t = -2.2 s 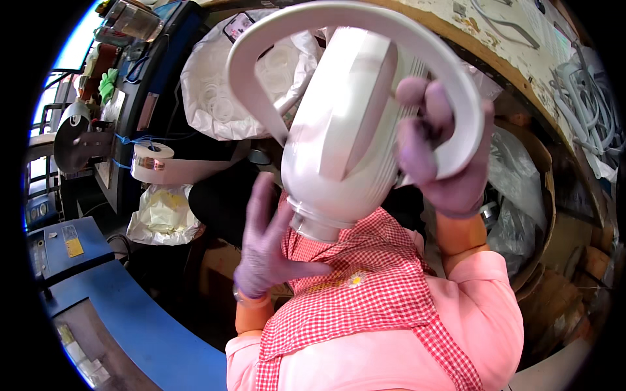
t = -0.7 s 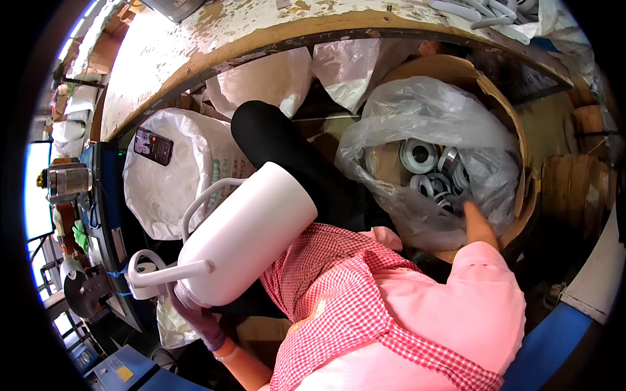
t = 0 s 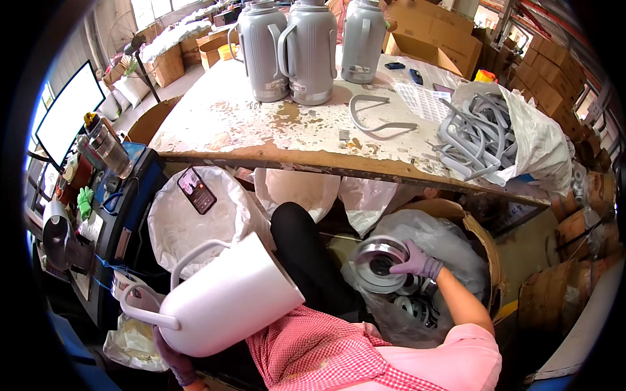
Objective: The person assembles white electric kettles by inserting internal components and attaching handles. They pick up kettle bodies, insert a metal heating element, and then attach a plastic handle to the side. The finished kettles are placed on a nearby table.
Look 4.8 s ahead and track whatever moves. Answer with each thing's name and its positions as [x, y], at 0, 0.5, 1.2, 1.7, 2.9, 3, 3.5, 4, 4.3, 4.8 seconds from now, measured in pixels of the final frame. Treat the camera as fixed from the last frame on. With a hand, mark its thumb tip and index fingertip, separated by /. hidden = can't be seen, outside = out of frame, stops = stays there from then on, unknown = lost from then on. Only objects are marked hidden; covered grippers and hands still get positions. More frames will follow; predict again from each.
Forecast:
white kettle body: [230, 296] [214, 299] [231, 300] [202, 299] [199, 317] [201, 309] [328, 79] [332, 51] [292, 66] [254, 50]
round kettle base with chrome band: [381, 264] [332, 251] [318, 235] [310, 230] [280, 295] [300, 297] [311, 145] [326, 97] [298, 123] [260, 95]
left hand: [171, 336]/[157, 322] [171, 346]/[159, 333] [191, 330]/[193, 317] [145, 344]/[126, 314] outside/[131, 383] [176, 377]/[132, 350] [197, 323]/[174, 295] [184, 332]/[171, 314] [196, 320]/[182, 303] [179, 311]/[170, 296]
right hand: [390, 279]/[393, 251] [352, 253]/[340, 245] [328, 295]/[322, 244] [317, 220]/[297, 229] [273, 306]/[276, 304] [290, 274]/[290, 285] [386, 103]/[366, 108] [324, 72]/[333, 75] [306, 101]/[312, 93] [268, 84]/[281, 75]

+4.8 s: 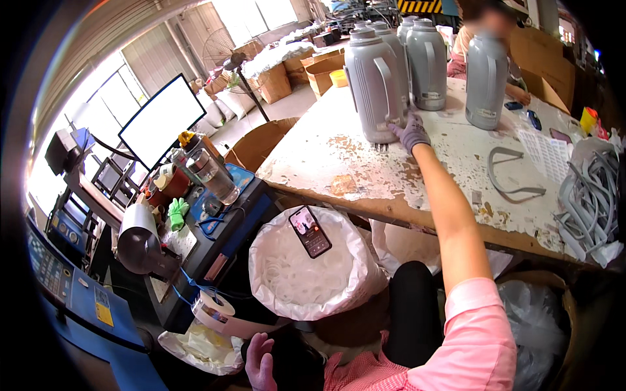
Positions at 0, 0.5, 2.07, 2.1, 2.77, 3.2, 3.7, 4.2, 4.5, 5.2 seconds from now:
grey U-shaped plastic handle: [501, 178] [513, 188] [473, 162] stops
left hand: [268, 354]/[261, 336] [278, 351]/[273, 332] [207, 370]/[210, 357] [206, 371]/[209, 359] outside outside outside outside outside outside
right hand: [392, 126]/[405, 116] [516, 213]/[515, 202] [543, 235]/[554, 216] [542, 233]/[552, 216] [433, 253]/[426, 239] [337, 332]/[332, 321] [345, 334]/[344, 321] [350, 327]/[349, 314] [356, 321]/[353, 311] [352, 338]/[342, 326]

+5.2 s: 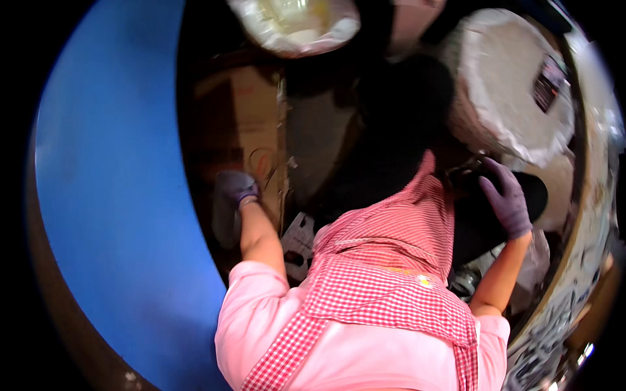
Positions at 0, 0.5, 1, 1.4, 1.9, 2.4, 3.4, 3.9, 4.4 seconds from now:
white kettle body: [231, 207] [341, 119] [518, 208] [535, 282] [522, 271] [534, 276] [480, 131] [506, 144] [524, 168]
thin grey plastic strip: hidden hidden [552, 102] [571, 252] [556, 235] [596, 251] hidden hidden hidden
translucent white sealing ring: hidden hidden hidden hidden hidden hidden [525, 77] [515, 150] [538, 183]
left hand: [220, 188]/[232, 181] [336, 154]/[359, 147] [548, 186]/[553, 116] [533, 272]/[568, 232] [523, 263]/[557, 226] [527, 277]/[569, 228] [473, 158]/[483, 87] [500, 177]/[522, 118] [514, 197]/[544, 150]
right hand: [484, 181]/[487, 160] [487, 155]/[456, 119] [510, 265]/[514, 232] [535, 283]/[562, 263] [536, 264]/[542, 266] unknown

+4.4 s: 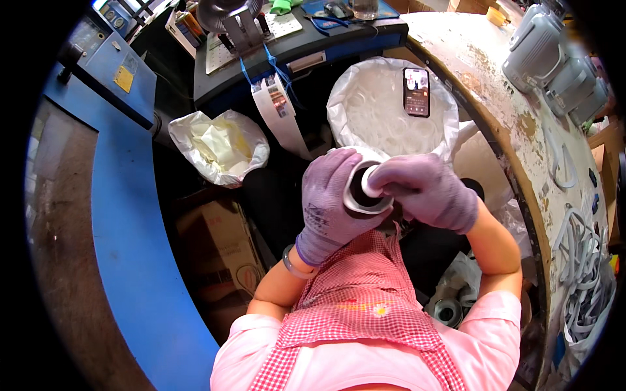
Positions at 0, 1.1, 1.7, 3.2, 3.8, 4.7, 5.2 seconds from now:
white kettle body: [360, 181] [338, 187] [346, 186] [353, 183] [341, 152] [355, 164] [353, 166]
left hand: [384, 203]/[364, 158] [374, 208]/[351, 164] [376, 211]/[353, 163] [385, 213]/[362, 161] [341, 231]/[306, 196] [344, 232]/[311, 199] [346, 232]/[315, 202]
right hand: [387, 195]/[372, 184] [366, 212]/[350, 203] [363, 208]/[344, 204] [394, 243]/[366, 210] [364, 83]/[368, 58] [409, 111]/[408, 116] [396, 113]/[395, 119]

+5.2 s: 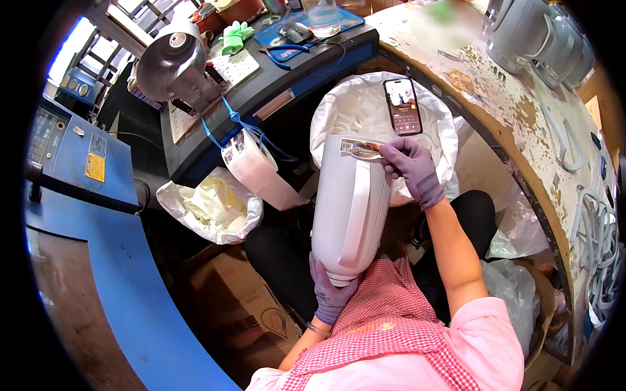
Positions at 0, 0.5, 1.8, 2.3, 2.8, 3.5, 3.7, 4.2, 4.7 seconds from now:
white kettle body: [350, 207] [354, 209] [349, 37] [173, 19] [177, 56] stops
white kettle body: [172, 65] [172, 65] [154, 57] [165, 228] [179, 249] [281, 238] [324, 290] [360, 316] [407, 289]
grey U-shaped plastic handle: [564, 143] [564, 143] [564, 143] [564, 143] [564, 143] [564, 143] [564, 143] [564, 143] [561, 159]
left hand: [357, 275]/[319, 258] [357, 276]/[320, 258] [136, 85]/[139, 86] [226, 271]/[207, 269] [244, 294]/[220, 289] [242, 329]/[242, 276] [224, 286]/[242, 204] [258, 328]/[238, 242] [382, 284]/[368, 241]
right hand: [384, 146]/[385, 150] [402, 144]/[410, 133] [438, 95]/[424, 102] [219, 10]/[222, 14] [218, 56]/[223, 36] [317, 220]/[290, 164] [342, 294]/[308, 222] [580, 205]/[585, 201] [550, 142]/[550, 141]

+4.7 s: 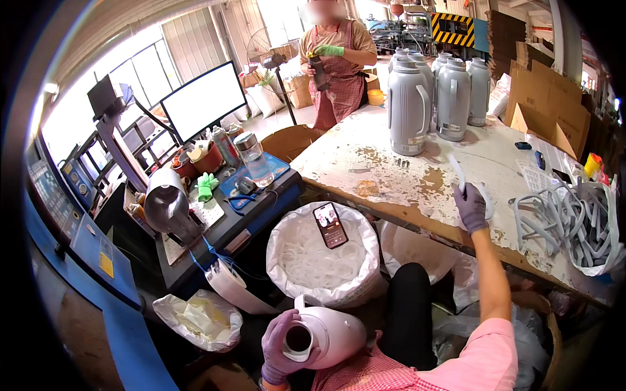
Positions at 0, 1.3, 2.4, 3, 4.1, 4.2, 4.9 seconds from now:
white kettle body: [326, 337] [309, 372] [343, 376] [332, 338] [310, 331] [314, 331] [450, 294]
grey U-shaped plastic handle: [471, 195] [300, 297] [320, 304] [332, 266] [234, 316] [240, 316] [396, 327]
clear plastic liner bag: [489, 342] [489, 342] [489, 342] [489, 342] [482, 371] [482, 372] [495, 364]
left hand: [321, 346]/[292, 312] outside/[284, 386] [303, 347]/[294, 326] [301, 358]/[284, 334] [232, 332]/[223, 312] [237, 335]/[223, 312] [431, 301]/[417, 282]
right hand: [455, 191]/[458, 190] [343, 296]/[335, 313] [374, 299]/[353, 319] [366, 326]/[349, 310] outside outside [503, 382]/[510, 366]

